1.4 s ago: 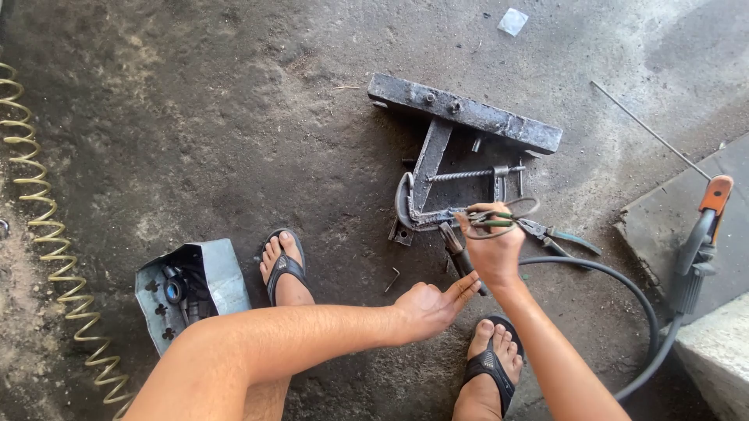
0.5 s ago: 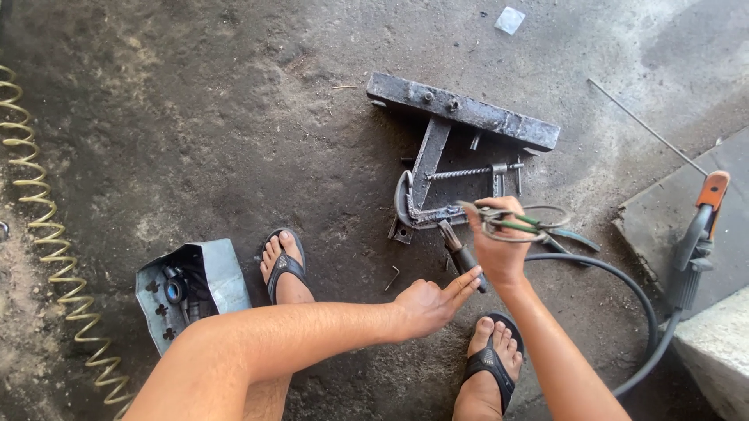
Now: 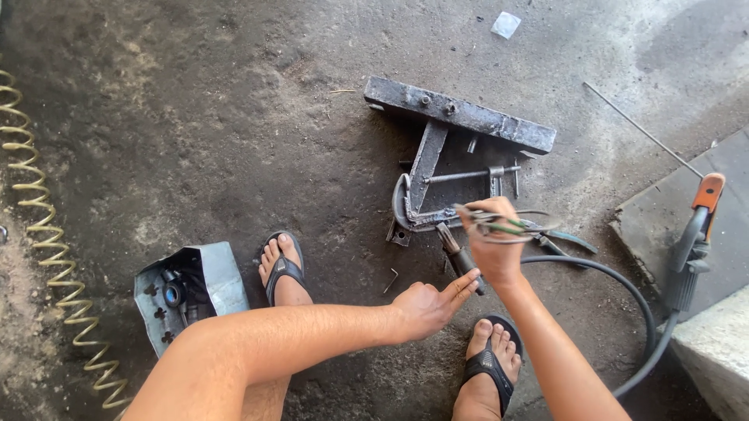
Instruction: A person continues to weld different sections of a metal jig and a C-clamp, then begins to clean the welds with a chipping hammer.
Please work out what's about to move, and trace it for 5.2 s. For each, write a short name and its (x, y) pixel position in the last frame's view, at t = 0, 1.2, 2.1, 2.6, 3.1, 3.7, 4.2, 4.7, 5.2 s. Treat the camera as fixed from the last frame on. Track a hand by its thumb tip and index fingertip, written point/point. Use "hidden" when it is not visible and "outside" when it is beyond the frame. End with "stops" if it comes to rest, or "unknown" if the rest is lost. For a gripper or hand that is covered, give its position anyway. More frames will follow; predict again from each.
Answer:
metal shears with green loop handles: (491, 221) (486, 196) (477, 202) (476, 212) (488, 207) (492, 214) (497, 200) (496, 217) (489, 218)
left hand: (438, 309)/(474, 281) (437, 308)/(474, 281) (438, 308)/(474, 280) (437, 308)/(474, 281) (438, 308)/(476, 281) (482, 224)/(491, 211) (502, 212)/(505, 206) (453, 302)/(475, 287) (450, 310)/(473, 286)
right hand: (458, 209)/(465, 209) (451, 202)/(452, 201) (454, 208)/(458, 206) (461, 211)/(456, 204) (467, 211)/(470, 212) (472, 213)/(478, 209) (480, 205)/(486, 203) (461, 208)/(471, 204) (458, 212)/(467, 209)

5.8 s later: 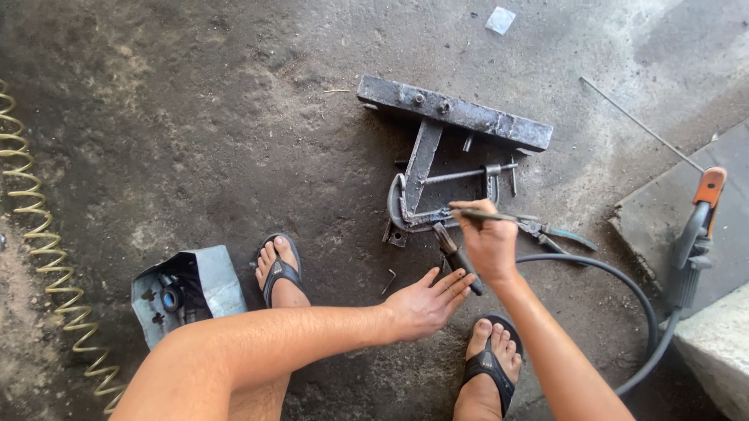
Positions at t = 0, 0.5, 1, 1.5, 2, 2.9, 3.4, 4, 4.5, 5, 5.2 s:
metal shears with green loop handles: (485, 215) (502, 216) (494, 219) (492, 214) (490, 217) (502, 221) (498, 220) (485, 240) (486, 243) (482, 233) (481, 223)
right hand: (452, 211)/(452, 208) (471, 202)/(474, 203) (466, 206)/(467, 210) (463, 206)/(459, 209) (461, 210)/(456, 212) (466, 210)/(459, 207) (466, 207)/(462, 204) (460, 225)/(461, 223) (461, 230)/(455, 222) (455, 226)/(448, 211) (454, 219)/(446, 205)

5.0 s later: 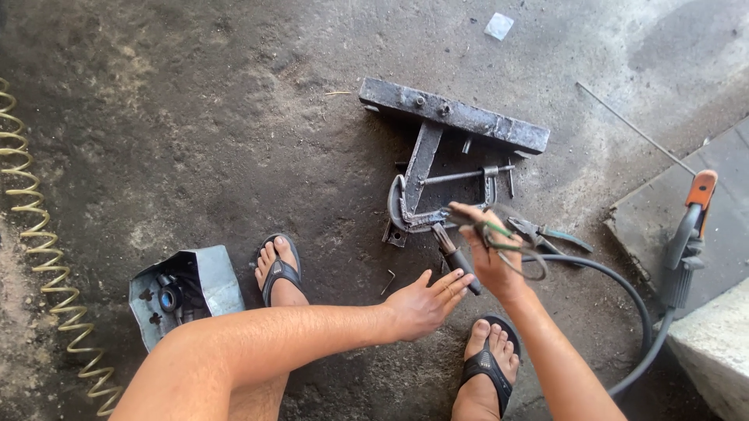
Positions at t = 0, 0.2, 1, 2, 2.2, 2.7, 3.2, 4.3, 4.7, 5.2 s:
metal shears with green loop handles: (486, 232) (485, 221) (485, 231) (486, 211) (485, 212) (483, 215) (513, 186) (473, 207) (525, 197) (524, 198)
right hand: (459, 224)/(452, 209) (459, 217)/(451, 203) (457, 227)/(448, 213) (452, 204)/(460, 200) (455, 208)/(464, 205) (452, 211)/(459, 209) (480, 191)/(480, 191) (459, 207)/(455, 203) (498, 189)/(502, 191) (500, 189)/(503, 193)

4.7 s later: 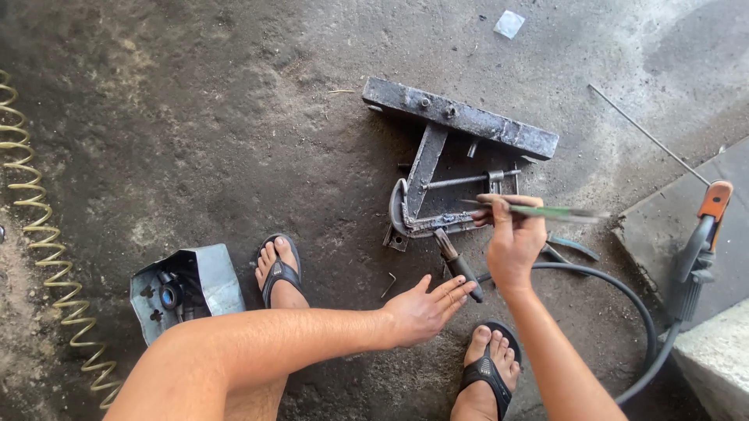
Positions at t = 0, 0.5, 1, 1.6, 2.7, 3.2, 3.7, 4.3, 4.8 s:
metal shears with green loop handles: (527, 209) (526, 209) (522, 212) (508, 216) (512, 212) (488, 202) (477, 202) (482, 198) (475, 195)
left hand: (435, 329)/(466, 299) (435, 329)/(465, 299) (437, 319)/(464, 296) (421, 339)/(463, 298) (471, 317)/(475, 292) stops
right hand: (499, 201)/(503, 203) (501, 200)/(504, 203) (497, 204)/(494, 208) (481, 212)/(480, 217) (474, 207)/(484, 198) (460, 197)/(463, 193) (450, 199)/(453, 193) (455, 195)/(457, 187) (447, 200)/(451, 190)

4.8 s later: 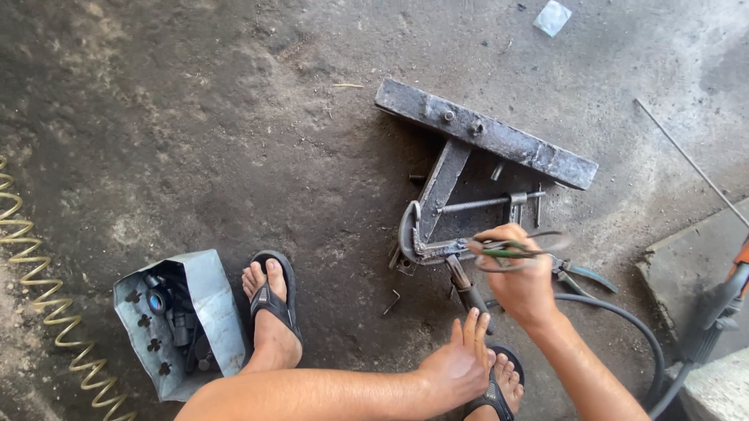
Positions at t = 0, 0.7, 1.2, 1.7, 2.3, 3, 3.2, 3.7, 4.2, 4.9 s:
metal shears with green loop handles: (506, 250) (488, 257) (494, 264) (494, 264) (491, 262) (507, 263) (520, 257) (499, 256) (500, 258) (522, 263)
right hand: (472, 250)/(477, 241) (493, 261)/(464, 243) (487, 257)/(469, 244) (482, 254)/(473, 243) (480, 259)/(469, 245) (488, 262)/(491, 257) (503, 265)/(502, 271) (495, 263)/(494, 253) (494, 265)/(495, 256) (505, 267)/(503, 255)

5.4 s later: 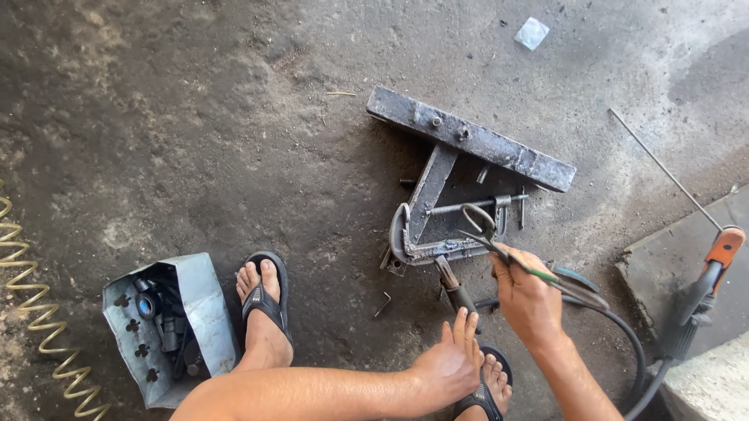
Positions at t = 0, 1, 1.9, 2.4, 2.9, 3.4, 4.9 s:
metal shears with green loop handles: (508, 257) (495, 257) (502, 265) (507, 262) (508, 262) (612, 248) (576, 278)
orange and black electrode holder with welding rod: (706, 282) (706, 282) (706, 282) (706, 282) (706, 282) (706, 282) (674, 417)
left hand: (472, 366)/(478, 339) (474, 367)/(483, 345) (473, 365)/(482, 343) (472, 369)/(478, 343) (475, 367)/(479, 342) (481, 362)/(479, 343) outside
right hand: (493, 261)/(495, 252) (489, 261)/(489, 252) (486, 262)/(484, 254) (490, 265)/(493, 258) (491, 266)/(495, 268) (576, 241)/(559, 259) outside/(712, 414)

